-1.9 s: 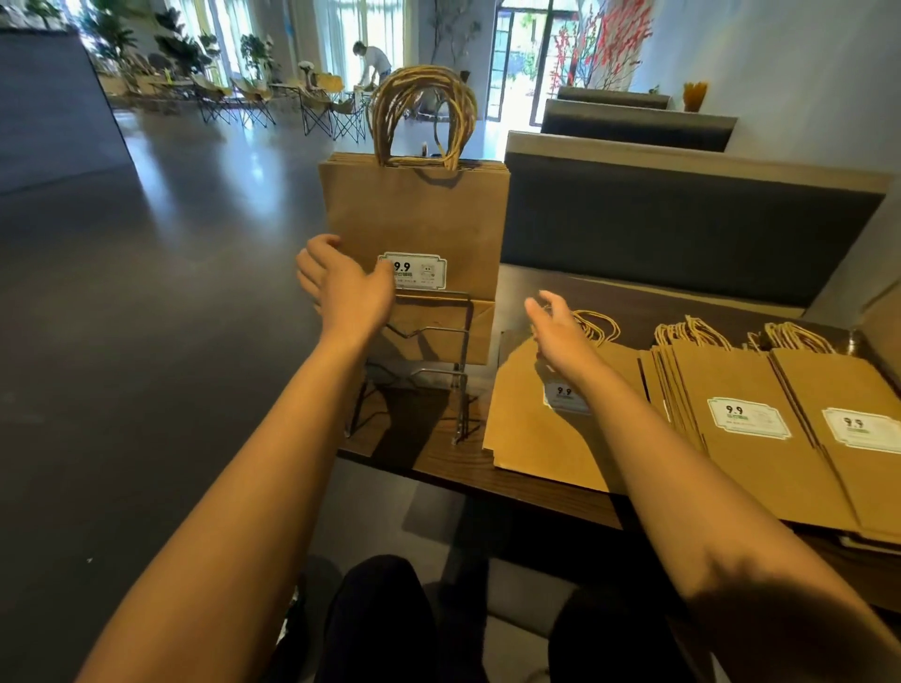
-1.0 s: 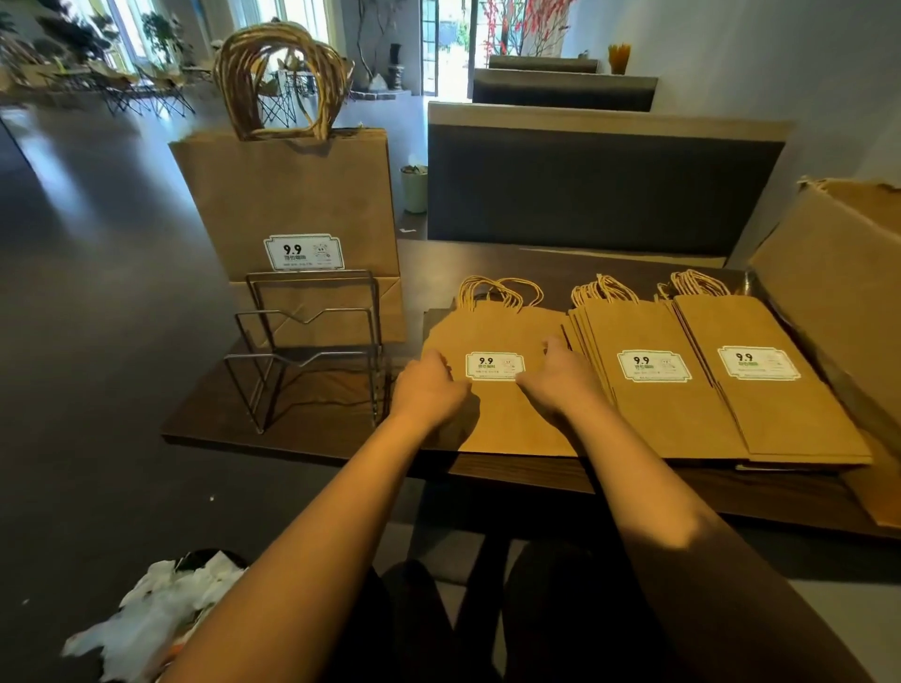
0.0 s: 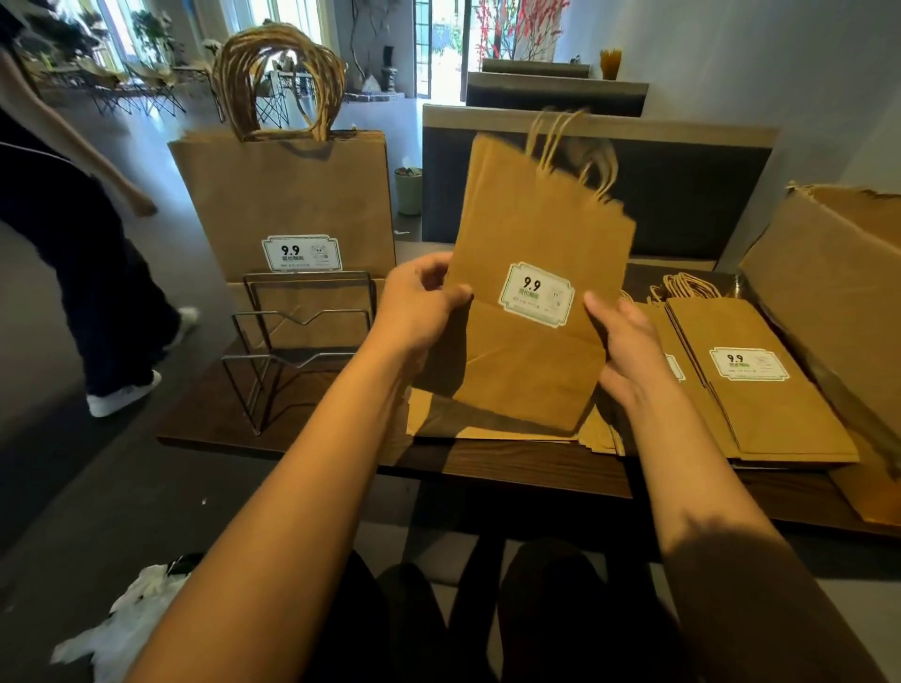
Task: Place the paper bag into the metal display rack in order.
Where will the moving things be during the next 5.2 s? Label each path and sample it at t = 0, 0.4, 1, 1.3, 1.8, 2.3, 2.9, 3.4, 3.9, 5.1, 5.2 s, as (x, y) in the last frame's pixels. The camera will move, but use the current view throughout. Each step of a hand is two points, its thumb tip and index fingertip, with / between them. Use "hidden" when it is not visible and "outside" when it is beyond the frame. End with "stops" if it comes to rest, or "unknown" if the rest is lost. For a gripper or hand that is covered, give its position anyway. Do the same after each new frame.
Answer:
bunch of large brown paper bags: (532, 289) (489, 193) (336, 87) (276, 107) (255, 130) (260, 128) (294, 214) (303, 230) (301, 234) (291, 238) (291, 238)
bunch of large brown paper bags: (486, 420) (486, 420) (486, 420) (486, 420) (486, 420) (486, 420) (486, 420) (486, 420) (486, 420) (495, 382) (493, 382)
left hand: (461, 292)/(469, 266) (389, 208)/(394, 195) (278, 217)/(267, 190) (238, 226)/(222, 196) (228, 240)/(226, 221) (226, 248)/(229, 236) (243, 302)/(245, 316) (261, 322)/(261, 317) (253, 313)/(261, 309) (462, 391)/(427, 360) (458, 402)/(422, 378)
right hand: (581, 297)/(582, 289) (502, 300)/(520, 272) (403, 210)/(426, 178) (372, 225)/(402, 182) (358, 226)/(383, 187) (364, 228)/(378, 191) (380, 288)/(393, 302) (381, 311)/(385, 303) (377, 316)/(385, 299) (515, 403)/(538, 353) (511, 407)/(537, 353)

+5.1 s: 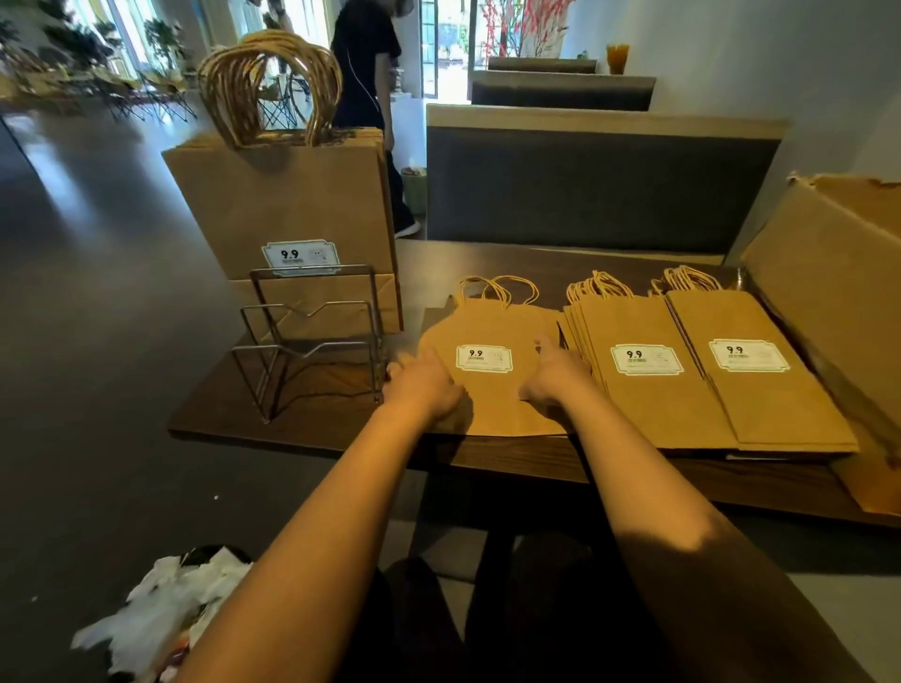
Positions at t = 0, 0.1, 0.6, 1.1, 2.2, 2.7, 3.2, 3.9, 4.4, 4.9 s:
bunch of large brown paper bags: (489, 370) (487, 371) (491, 355) (501, 257) (297, 98) (227, 96) (237, 148) (282, 189) (290, 211) (291, 228)
left hand: (462, 384)/(428, 354) (458, 395)/(424, 372) (444, 360)/(435, 354) (435, 298)/(436, 278) (274, 197)/(274, 179) (233, 280)/(244, 284) (253, 290)/(270, 290) (267, 292)/(261, 273) (268, 285)/(284, 289) (254, 277)/(301, 295)
right hand: (516, 396)/(539, 347) (511, 400)/(538, 346) (528, 341)/(547, 326) (551, 300)/(559, 279) (401, 240)/(417, 215) (347, 209)/(369, 199) (348, 238)/(358, 219) (392, 267)/(398, 262) (404, 278)/(409, 266) (384, 284)/(423, 262)

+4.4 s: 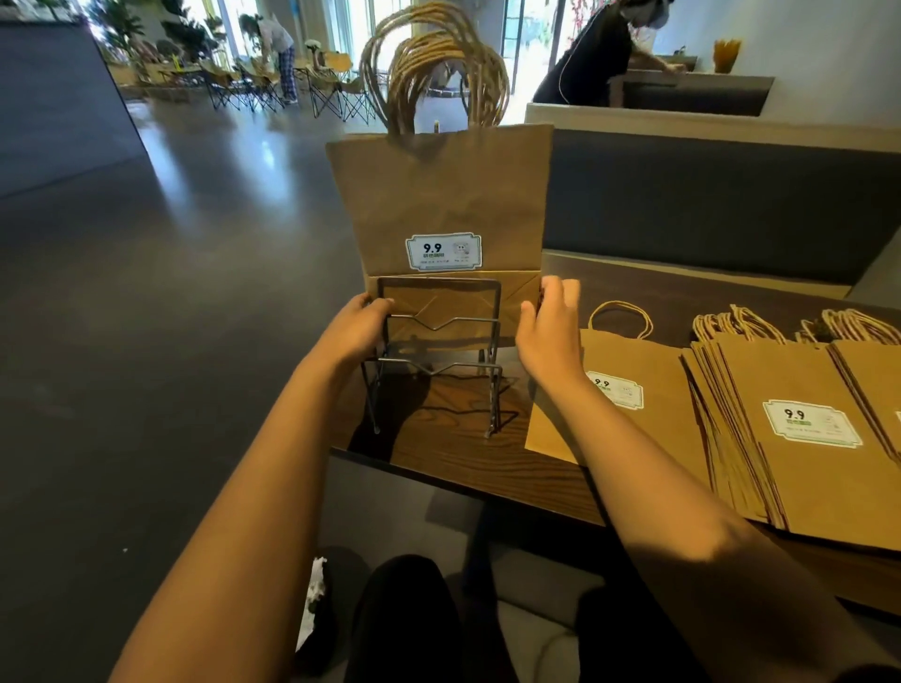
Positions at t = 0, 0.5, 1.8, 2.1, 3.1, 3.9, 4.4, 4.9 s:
bunch of large brown paper bags: (446, 232) (444, 251) (441, 243) (430, 244) (437, 249) stops
large brown paper bag: (617, 399) (617, 399) (617, 399) (617, 399) (617, 399) (609, 424) (684, 278) (535, 119)
left hand: (390, 299)/(401, 303) (375, 289)/(417, 311) (357, 280)/(383, 299) (365, 282)/(378, 279) (389, 262)/(388, 246) (585, 415)/(550, 372) (590, 298)/(598, 255) (369, 277)/(374, 290)
right hand: (526, 301)/(532, 288) (503, 306)/(543, 284) (507, 287)/(522, 280) (500, 271)/(516, 282) (572, 392)/(603, 370) (623, 407)/(653, 383) (673, 344)/(656, 334) (537, 236)/(547, 207)

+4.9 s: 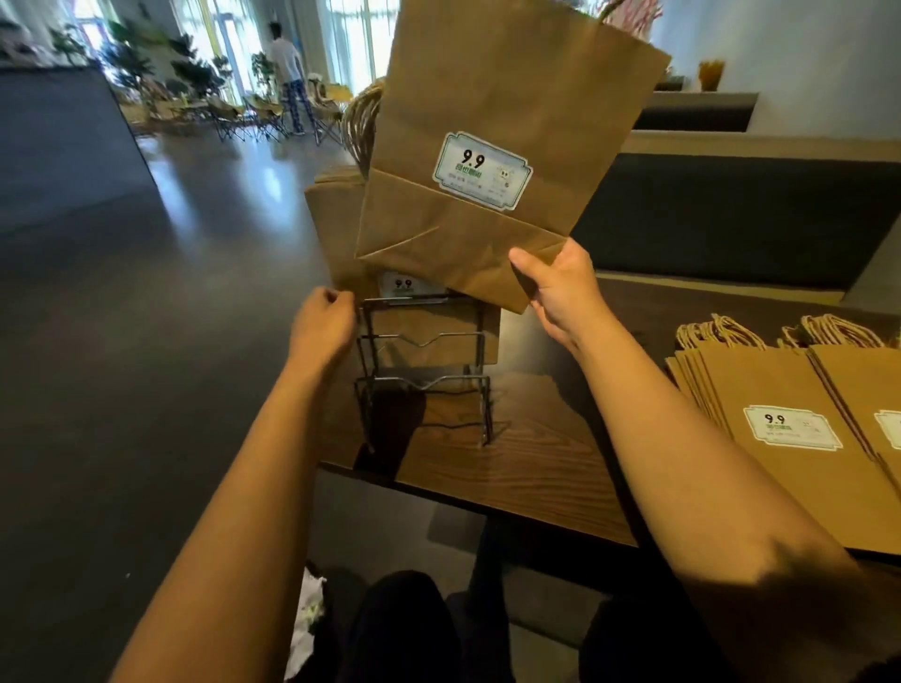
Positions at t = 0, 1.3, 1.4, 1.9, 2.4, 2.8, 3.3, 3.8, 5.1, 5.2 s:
metal wire display rack: (425, 372) (425, 372) (425, 372) (425, 372) (424, 365) (456, 366) (488, 366) stops
large brown paper bag: (496, 148) (401, 231) (404, 242) (412, 262) (410, 262) (451, 261) (510, 264) (597, 252) stops
bunch of small brown paper bags: (798, 439) (798, 439) (798, 439) (798, 439) (798, 439) (798, 439) (798, 439) (798, 439) (704, 394) (705, 379)
left hand: (352, 297)/(358, 309) (367, 309)/(343, 291) (351, 308)/(344, 294) (351, 333)/(350, 324) (368, 301)/(372, 294) (414, 309)/(402, 291) (441, 308)/(443, 290) (483, 303)/(464, 270) (665, 418)/(654, 394) (675, 406)/(654, 382)
right hand: (508, 254)/(516, 227) (486, 291)/(485, 279) (484, 305)/(490, 298) (489, 330)/(496, 320) (487, 339)/(509, 314) (513, 323)/(538, 317) (557, 320)/(581, 308) (593, 332)/(593, 308) (726, 385)/(773, 360) (740, 371)/(799, 344)

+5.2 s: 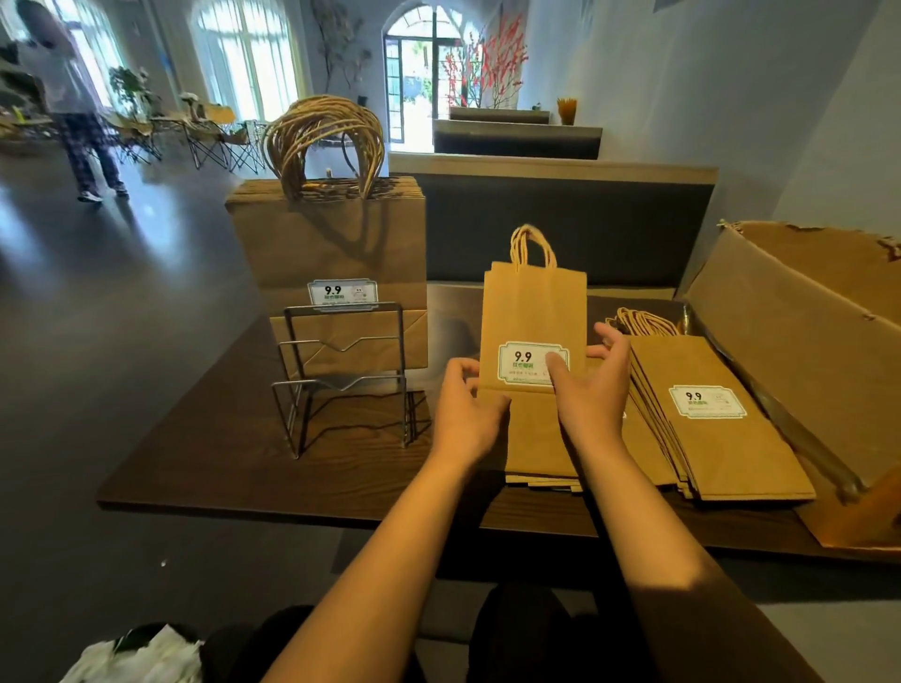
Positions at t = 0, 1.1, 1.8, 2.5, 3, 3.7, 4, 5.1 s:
bunch of small brown paper bags: (534, 366) (334, 252) (348, 328) (355, 333) (351, 330) (339, 325) stops
bunch of small brown paper bags: hidden (540, 409) (540, 409) (540, 409) (540, 409) (540, 409) (550, 413) (511, 269)
left hand: (509, 393)/(489, 373) (280, 273)/(278, 249) (287, 318)/(302, 319) (314, 332)/(288, 336) (309, 346)/(293, 365) (486, 405)/(488, 409) (532, 438)/(533, 434) (438, 325)/(448, 303)
right hand: (554, 355)/(595, 327) (359, 242)/(369, 233) (397, 317)/(385, 332) (387, 314)/(398, 316) (390, 314)/(401, 306) (525, 385)/(542, 370) (545, 406)/(591, 384) (521, 299)/(528, 283)

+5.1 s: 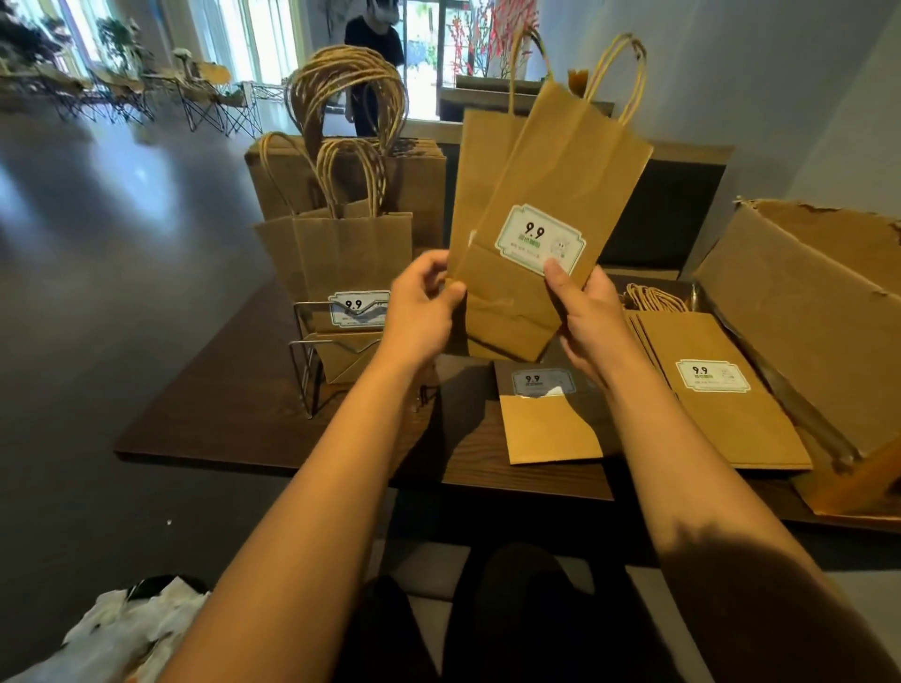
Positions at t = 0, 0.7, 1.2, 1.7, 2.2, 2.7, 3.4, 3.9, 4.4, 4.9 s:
bunch of small brown paper bags: (535, 232) (401, 170) (373, 231) (344, 282) (351, 284) (357, 297) stops
bunch of small brown paper bags: (549, 401) (549, 401) (549, 401) (549, 401) (549, 401) (549, 401) (549, 401) (556, 391) (537, 372) (509, 194)
left hand: (456, 289)/(468, 267) (321, 299)/(327, 284) (312, 308)/(312, 298) (316, 306)/(314, 285) (306, 286)/(305, 287) (309, 309)/(294, 292) (483, 353)/(487, 349) (530, 411)/(526, 392) (499, 367)/(495, 365) (411, 255)/(422, 245)
right hand: (541, 265)/(546, 250) (411, 228)/(418, 211) (394, 278)/(394, 274) (401, 289)/(403, 302) (382, 287)/(399, 292) (410, 289)/(417, 291) (517, 372)/(550, 347) (545, 393)/(580, 340) (545, 356)/(566, 344) (501, 255)/(516, 233)

